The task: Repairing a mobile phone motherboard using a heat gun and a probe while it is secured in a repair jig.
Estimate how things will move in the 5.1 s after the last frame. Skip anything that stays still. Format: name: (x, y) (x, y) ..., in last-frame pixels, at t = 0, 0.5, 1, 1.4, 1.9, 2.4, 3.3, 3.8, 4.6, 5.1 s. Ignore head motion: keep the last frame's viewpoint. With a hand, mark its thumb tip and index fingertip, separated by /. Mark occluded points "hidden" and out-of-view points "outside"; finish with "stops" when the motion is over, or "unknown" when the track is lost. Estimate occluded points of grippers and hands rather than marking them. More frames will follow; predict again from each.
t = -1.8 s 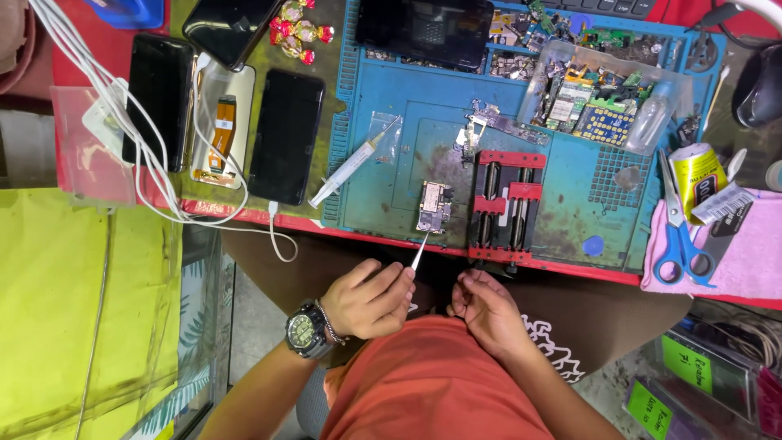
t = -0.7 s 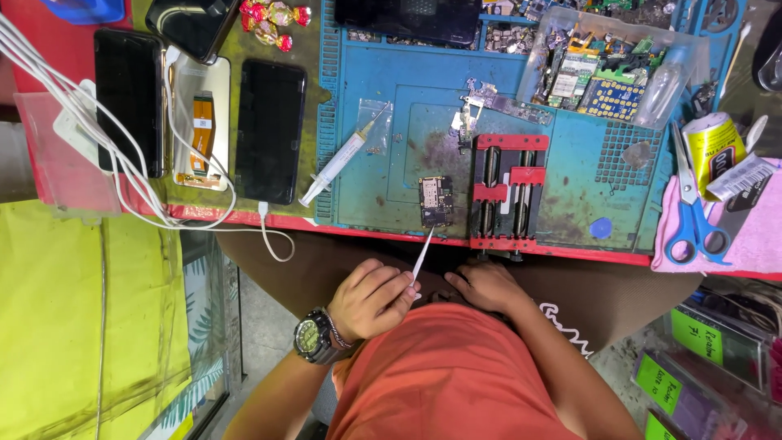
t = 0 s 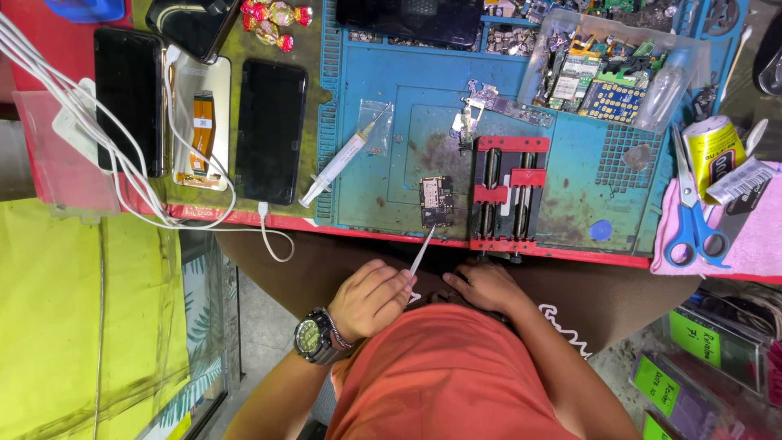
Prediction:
small phone motherboard: (436, 200) (436, 200) (436, 200) (436, 200) (466, 229) (482, 223) stops
metal tweezers: (420, 253) (407, 260) (362, 229) (369, 228) (394, 197) (463, 162) (451, 144) (402, 227) stops
left hand: (411, 289)/(411, 291) (393, 292)/(394, 293) (353, 230)/(341, 230) (362, 229)/(350, 229) (386, 191)/(362, 164) (467, 160)/(466, 126) (451, 138)/(450, 103) (379, 225)/(357, 236) (392, 225)/(370, 234) (391, 220)/(367, 227)
right hand: (443, 273)/(456, 281) (442, 274)/(455, 279) (441, 276)/(453, 280) (441, 275)/(451, 279) (443, 276)/(453, 279) (446, 278)/(455, 276) (451, 275)/(447, 267) (456, 279)/(451, 271) (463, 274)/(457, 269) (479, 267)/(460, 261)

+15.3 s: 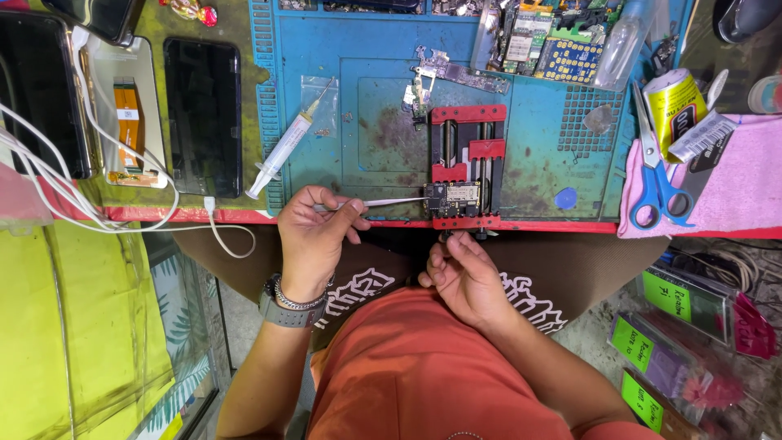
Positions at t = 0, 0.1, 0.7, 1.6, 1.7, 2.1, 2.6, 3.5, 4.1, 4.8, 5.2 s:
metal tweezers: (370, 203) (371, 203) (369, 204) (369, 203) (370, 204) (371, 203) (372, 202) (507, 243) (496, 222) stops
left hand: (357, 199)/(334, 204) (357, 200)/(335, 206) (357, 201)/(335, 208) (357, 201)/(337, 206) (358, 201)/(339, 206) (358, 202)/(341, 206) (356, 203)/(340, 205) (414, 251)/(410, 242) (398, 219)/(389, 202) stops
right hand: (454, 243)/(440, 240) (459, 239)/(436, 241) (452, 240)/(437, 238) (451, 237)/(433, 238) (446, 242)/(434, 239) (449, 234)/(432, 243) (452, 236)/(436, 243) (507, 261)/(496, 248) (521, 237)/(504, 232) (526, 241)/(499, 232) (517, 252)/(496, 236)

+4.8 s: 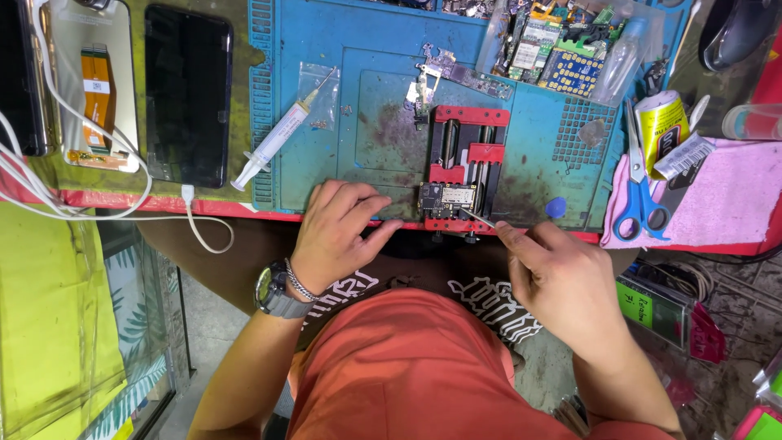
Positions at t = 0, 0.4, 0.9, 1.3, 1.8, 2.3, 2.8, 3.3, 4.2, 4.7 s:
metal tweezers: (494, 226) (487, 230) (494, 218) (491, 205) (489, 203) (507, 210) (415, 291) (340, 236) (377, 173) (377, 173)
white flux syringe: (274, 143) (274, 143) (274, 143) (274, 143) (274, 143) (274, 143) (274, 143) (274, 143) (274, 143) (298, 178)
left hand: (396, 219)/(389, 202) (395, 219)/(388, 203) (398, 220)/(388, 203) (400, 224)/(387, 204) (396, 219)/(388, 204) (394, 219)/(387, 204) (418, 290)/(431, 271) (383, 229)/(388, 224) (340, 194)/(319, 173) (298, 193)/(300, 177)
right hand: (524, 248)/(497, 238) (513, 259)/(493, 242) (526, 231)/(504, 224) (528, 213)/(498, 204) (508, 202)/(498, 205) (524, 219)/(513, 212) (417, 303)/(412, 293) (423, 305)/(415, 297) (474, 273)/(467, 261) (485, 262)/(476, 255)

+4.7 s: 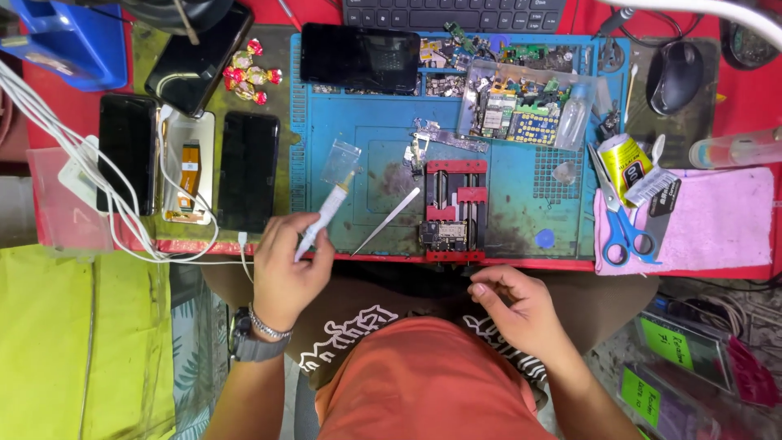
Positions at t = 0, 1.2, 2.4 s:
white flux syringe: (321, 221) (395, 269) (392, 269)
left hand: (321, 231)/(321, 218) (398, 273)/(381, 277) (395, 273)/(377, 283)
right hand: (478, 285)/(470, 280) (515, 247)/(512, 241) (514, 246)/(513, 241)

